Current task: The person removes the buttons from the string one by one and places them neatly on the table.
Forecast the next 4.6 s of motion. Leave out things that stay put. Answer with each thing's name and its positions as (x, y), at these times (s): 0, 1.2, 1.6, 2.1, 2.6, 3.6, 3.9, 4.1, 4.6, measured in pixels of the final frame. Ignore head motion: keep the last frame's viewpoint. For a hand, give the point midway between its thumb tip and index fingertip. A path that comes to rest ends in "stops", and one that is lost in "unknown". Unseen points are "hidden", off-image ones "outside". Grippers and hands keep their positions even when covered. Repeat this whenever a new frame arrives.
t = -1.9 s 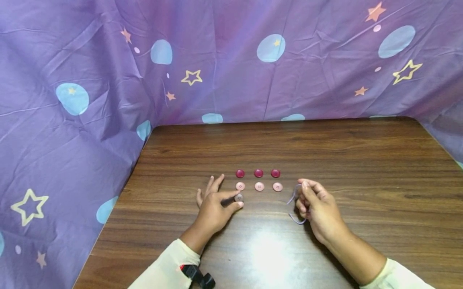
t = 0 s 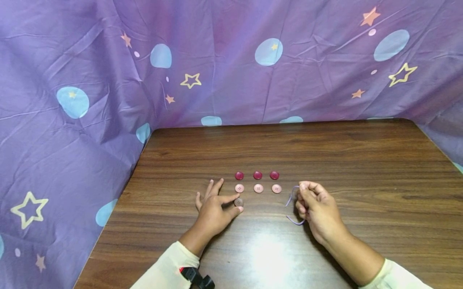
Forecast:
grey translucent button: hidden hidden hidden (292, 191) (281, 195) (272, 201) (269, 206) (267, 208) (264, 211)
purple string: (295, 190) (293, 193) (294, 194) (299, 194) (291, 198) (283, 204) (279, 207) (278, 210) (275, 213)
left hand: (247, 201) (246, 198) (244, 192) (245, 190) (251, 194) (262, 202) (265, 204) (266, 205) (268, 208)
right hand: (303, 185) (299, 186) (298, 187) (295, 190) (287, 195) (278, 201) (276, 205) (275, 207) (273, 212)

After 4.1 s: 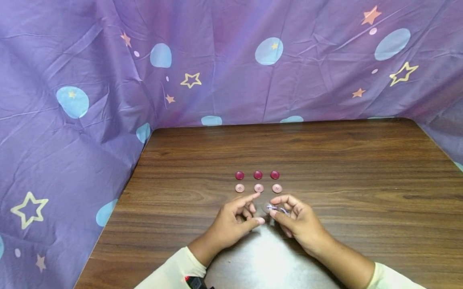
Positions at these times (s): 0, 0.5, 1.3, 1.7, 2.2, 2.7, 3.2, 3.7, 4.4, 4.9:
left hand: (266, 205) (269, 208) (271, 212) (271, 213) (270, 214) (269, 213) (270, 213) (269, 212) stops

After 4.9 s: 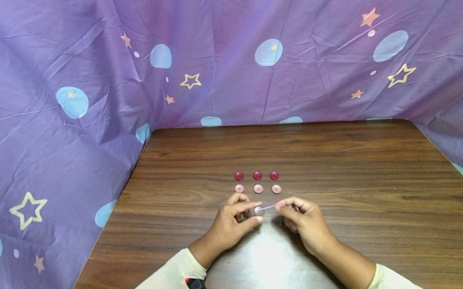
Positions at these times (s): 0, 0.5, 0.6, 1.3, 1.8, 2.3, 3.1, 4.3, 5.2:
grey translucent button: (258, 210) (257, 208) (256, 207) (255, 206) (254, 205) (253, 204) (251, 201) (257, 203) (259, 204)
purple string: (273, 206) (276, 204) (277, 203) (282, 199) (286, 197) (291, 194) (304, 195) (304, 199) (303, 202)
left hand: (267, 210) (265, 207) (264, 207) (263, 205) (262, 205) (260, 204) (260, 200) (266, 203) (267, 203)
right hand: (282, 207) (285, 204) (286, 203) (292, 199) (295, 197) (300, 194) (313, 194) (314, 191) (311, 193)

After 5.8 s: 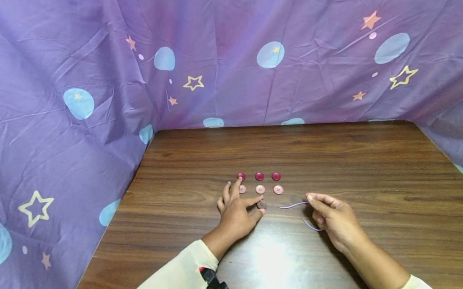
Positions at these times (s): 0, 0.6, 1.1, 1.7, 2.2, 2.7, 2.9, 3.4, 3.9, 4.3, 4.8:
grey translucent button: hidden hidden (314, 198) (308, 197) (303, 196) (299, 198) (295, 201) (287, 208) (281, 215) (279, 217) (277, 217)
purple string: (305, 203) (305, 202) (305, 201) (302, 202) (296, 202) (292, 205) (290, 208) (291, 208) (286, 215) stops
left hand: (269, 203) (269, 203) (268, 202) (266, 195) (269, 195) (272, 199) (274, 202) (279, 206) (283, 211) (285, 216) (285, 217)
right hand: (312, 196) (312, 195) (315, 196) (310, 194) (307, 194) (303, 197) (300, 200) (295, 207) (289, 214) (288, 216) (288, 217)

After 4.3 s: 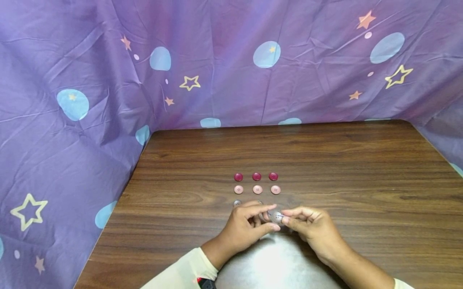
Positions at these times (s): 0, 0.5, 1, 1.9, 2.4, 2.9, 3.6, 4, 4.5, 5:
grey translucent button: (276, 217) (275, 217) (273, 216) (272, 213) (271, 212) (271, 212) (270, 211) (268, 208) (271, 208) (275, 210)
purple string: (281, 216) (281, 217) (281, 216) (286, 210) (293, 204) (301, 199) (316, 191) (315, 191) stops
left hand: (282, 216) (283, 217) (282, 217) (280, 214) (279, 212) (279, 211) (278, 211) (276, 208) (278, 207) (282, 209)
right hand: (286, 216) (285, 217) (286, 216) (296, 207) (305, 200) (313, 195) (324, 189) stops

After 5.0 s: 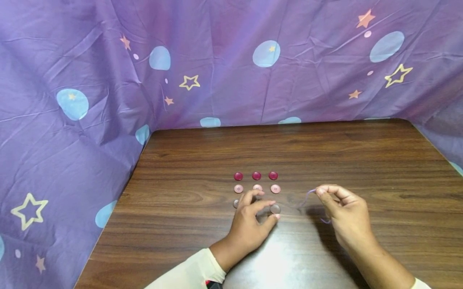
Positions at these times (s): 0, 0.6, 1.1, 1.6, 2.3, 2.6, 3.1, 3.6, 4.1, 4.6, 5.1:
left hand: (282, 208) (282, 206) (283, 202) (284, 202) (285, 203) (285, 203) (286, 203) (286, 203) (285, 203) (282, 201) (269, 194)

